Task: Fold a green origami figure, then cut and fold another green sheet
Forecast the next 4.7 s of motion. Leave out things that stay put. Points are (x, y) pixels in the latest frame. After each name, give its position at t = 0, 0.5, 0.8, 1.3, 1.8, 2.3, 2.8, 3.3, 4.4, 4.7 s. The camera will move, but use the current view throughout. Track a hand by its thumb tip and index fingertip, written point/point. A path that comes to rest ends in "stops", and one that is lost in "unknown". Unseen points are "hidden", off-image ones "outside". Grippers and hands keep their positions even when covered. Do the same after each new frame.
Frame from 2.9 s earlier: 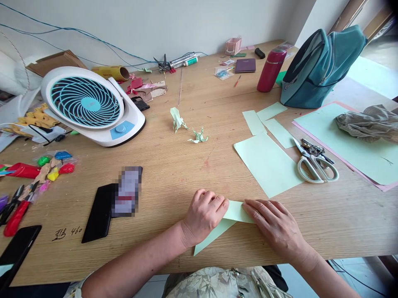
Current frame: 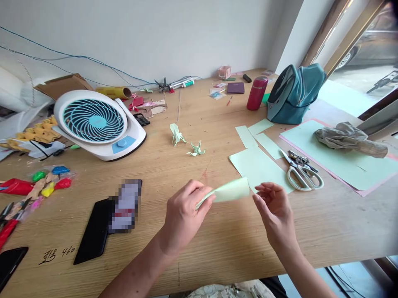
folded light green paper: (226, 192) (225, 181) (227, 214) (237, 224) (236, 228) (236, 208) (242, 198) (245, 214) stops
left hand: (212, 196)/(214, 195) (234, 213)/(237, 198) (215, 193)/(215, 176) (217, 198)/(215, 195) (222, 201)/(222, 198) (208, 191)/(212, 192) (210, 200)/(215, 197) (240, 208)/(245, 198) (238, 205)/(244, 199) (237, 204)/(243, 200)
right hand: (255, 196)/(259, 188) (235, 191)/(226, 185) (235, 205)/(226, 198) (244, 218)/(234, 206) (241, 215)/(235, 208) (249, 205)/(248, 193) (257, 203)/(253, 208) (251, 208)/(249, 208) (252, 201)/(248, 196) (252, 199)/(248, 197)

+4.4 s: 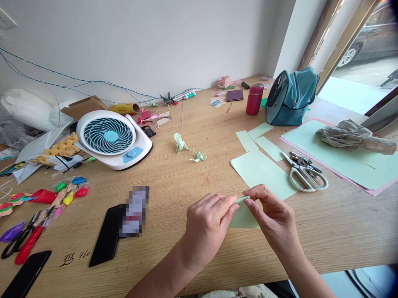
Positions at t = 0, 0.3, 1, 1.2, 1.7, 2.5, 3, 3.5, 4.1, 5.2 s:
folded light green paper: (241, 214) (241, 213) (241, 221) (241, 221) (240, 222) (236, 214) (232, 214) (221, 229) (227, 225) (231, 222)
left hand: (234, 205)/(240, 199) (234, 205)/(239, 201) (235, 207)/(239, 207) (235, 207)/(239, 207) (236, 208)/(240, 209) (206, 199)/(208, 193) (207, 194)/(208, 193) (214, 192)/(215, 193) (226, 202)/(231, 197) (235, 218)/(234, 198)
right hand: (247, 201)/(244, 197) (247, 200)/(244, 198) (243, 205)/(242, 204) (243, 204)/(244, 206) (246, 205)/(244, 208) (258, 202)/(261, 203) (259, 209)/(261, 209) (244, 232)/(244, 234) (242, 234)/(237, 230) (246, 237)/(238, 227)

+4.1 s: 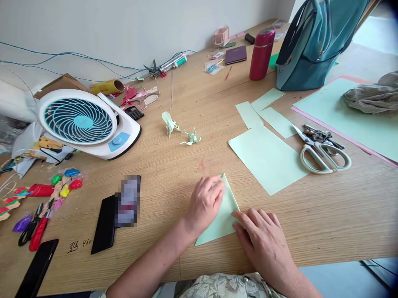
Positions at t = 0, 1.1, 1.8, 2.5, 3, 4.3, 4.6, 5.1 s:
folded light green paper: (223, 215) (228, 211) (227, 212) (229, 207) (229, 206) (229, 212) stops
left hand: (222, 190)/(228, 184) (232, 206)/(231, 185) (233, 207)/(232, 184) (243, 212)/(232, 182) (243, 209)/(229, 178) (229, 196)/(227, 173) (228, 196)/(227, 173) (226, 196)/(225, 173)
right hand: (240, 223)/(234, 219) (244, 226)/(235, 215) (245, 232)/(235, 218) (259, 246)/(243, 232) (259, 245)/(243, 231) (248, 235)/(236, 213) (244, 228)/(233, 205) (238, 220)/(230, 198)

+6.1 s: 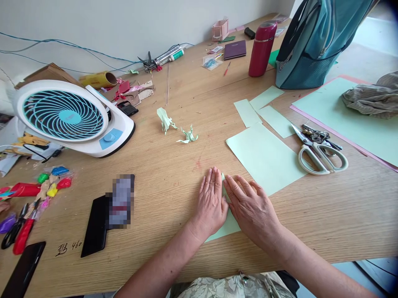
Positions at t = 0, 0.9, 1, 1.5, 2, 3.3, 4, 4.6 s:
left hand: (221, 198)/(220, 173) (221, 193)/(220, 175) (222, 193)/(220, 175) (222, 192)/(220, 175) (220, 192)/(221, 175) (219, 194)/(224, 175) (227, 198)/(225, 176) (235, 207)/(229, 181)
right hand: (232, 201)/(224, 182) (230, 197)/(223, 179) (231, 197)/(221, 180) (229, 195)/(223, 179) (226, 191)/(221, 175) (236, 209)/(229, 193) (266, 266)/(255, 246) (264, 257)/(254, 240)

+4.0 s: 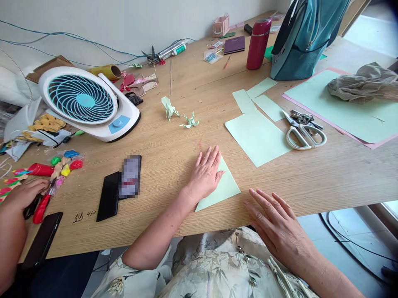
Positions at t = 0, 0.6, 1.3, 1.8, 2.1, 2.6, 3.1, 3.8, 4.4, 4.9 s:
folded light green paper: (222, 185) (225, 185) (228, 197) (237, 210) (237, 214) (246, 216) (250, 215) (236, 199) (234, 195) (234, 195)
left hand: (224, 171)/(222, 153) (230, 178)/(225, 157) (222, 169)/(216, 164) (228, 184)/(226, 174) (226, 185)/(226, 176) (233, 193)/(235, 180) (215, 203)/(225, 206) (233, 224)/(248, 221) (225, 205)/(235, 202) (227, 202)/(238, 197)
right hand: (254, 220)/(245, 205) (253, 213)/(244, 200) (257, 211)/(247, 202) (269, 212)/(257, 201) (262, 239)/(264, 250) (250, 243)/(255, 260) (271, 209)/(257, 201) (267, 198)/(254, 191) (258, 191)/(244, 186) (249, 195)/(242, 195)

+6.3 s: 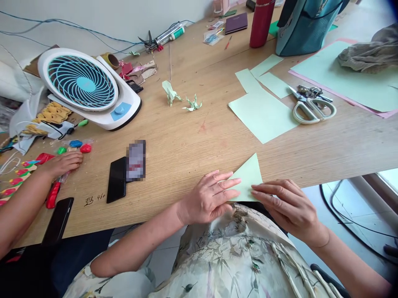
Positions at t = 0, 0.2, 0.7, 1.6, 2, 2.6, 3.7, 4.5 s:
folded light green paper: (245, 181) (240, 179) (245, 196) (241, 198) (246, 195) (244, 192) (226, 199) (215, 184)
left hand: (232, 204)/(239, 195) (223, 193)/(234, 189) (225, 200)/(236, 200) (219, 192)/(226, 192) (218, 179)/(222, 178) (216, 173)/(221, 171) (220, 170)/(220, 181) (212, 144)/(207, 152)
right hand: (264, 202)/(251, 195) (264, 194)/(254, 186) (249, 196)/(246, 196) (266, 182)/(253, 182) (276, 176)/(268, 172) (274, 173)/(262, 171) (228, 178)/(229, 187) (239, 183)/(240, 180)

